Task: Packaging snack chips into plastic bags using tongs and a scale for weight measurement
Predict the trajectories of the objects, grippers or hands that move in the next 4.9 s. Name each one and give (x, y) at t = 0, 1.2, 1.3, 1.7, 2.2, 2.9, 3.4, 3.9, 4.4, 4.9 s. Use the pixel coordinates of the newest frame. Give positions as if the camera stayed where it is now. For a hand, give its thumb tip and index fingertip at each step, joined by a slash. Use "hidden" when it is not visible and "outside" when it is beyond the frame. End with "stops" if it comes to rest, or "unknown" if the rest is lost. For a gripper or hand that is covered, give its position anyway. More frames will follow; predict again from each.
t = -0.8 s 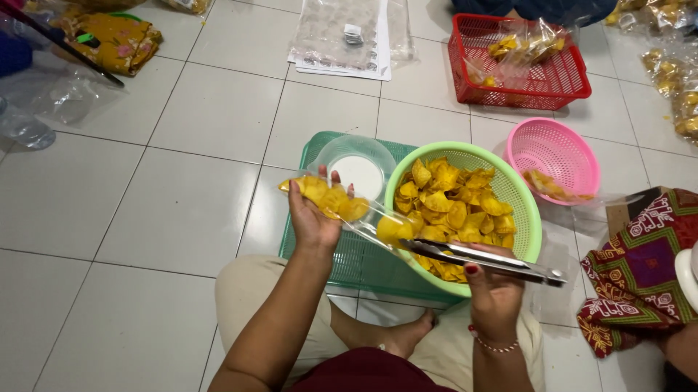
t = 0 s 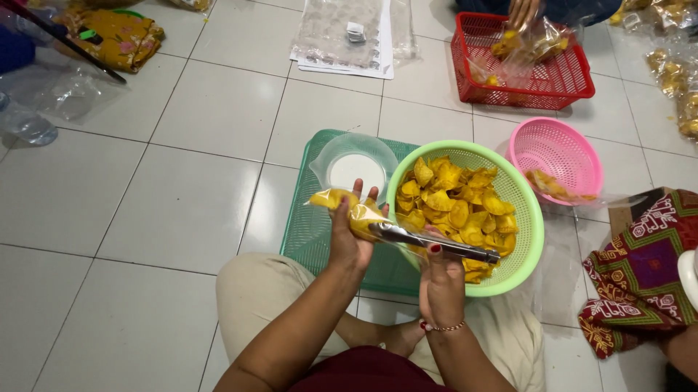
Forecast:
clear plastic bag of chips: (354, 213) (349, 206) (353, 208) (365, 205) (357, 196) (351, 183) stops
metal tongs: (434, 243) (488, 279) (471, 265) (459, 271) (421, 259) (477, 254) (506, 204) (508, 211) (385, 256) (407, 264)
left hand: (346, 199)/(349, 183) (332, 185)/(335, 179) (337, 186)/(340, 180) (351, 172)/(326, 173) (368, 238)/(356, 207) (355, 227)/(360, 210) (344, 244)/(343, 233) (347, 257)/(342, 227) (345, 250)/(341, 227) (338, 243)/(339, 221)
right hand: (435, 249)/(428, 233) (455, 278)/(483, 256) (440, 268)/(468, 246) (424, 263)/(443, 253) (392, 258)/(407, 242) (456, 256)/(482, 231) (482, 203)/(505, 197) (483, 206)/(505, 197) (382, 276)/(381, 238) (392, 289)/(401, 242)

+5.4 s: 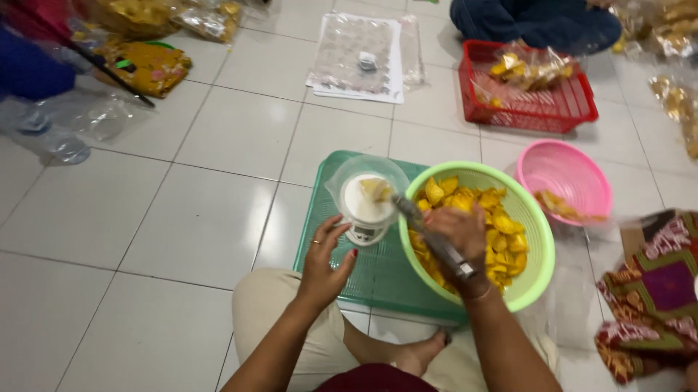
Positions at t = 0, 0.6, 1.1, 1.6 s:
clear plastic bag of chips: (381, 193) (595, 163) (552, 202) (547, 196)
metal tongs: (434, 237) (692, 188) (589, 202) (559, 273)
left hand: (355, 253)/(352, 226) (369, 244)/(370, 222) (381, 237)/(383, 217) (385, 236)/(390, 215)
right hand: (433, 225)/(429, 227) (664, 172)/(696, 166) (582, 202)/(594, 196) (544, 275)/(560, 289)

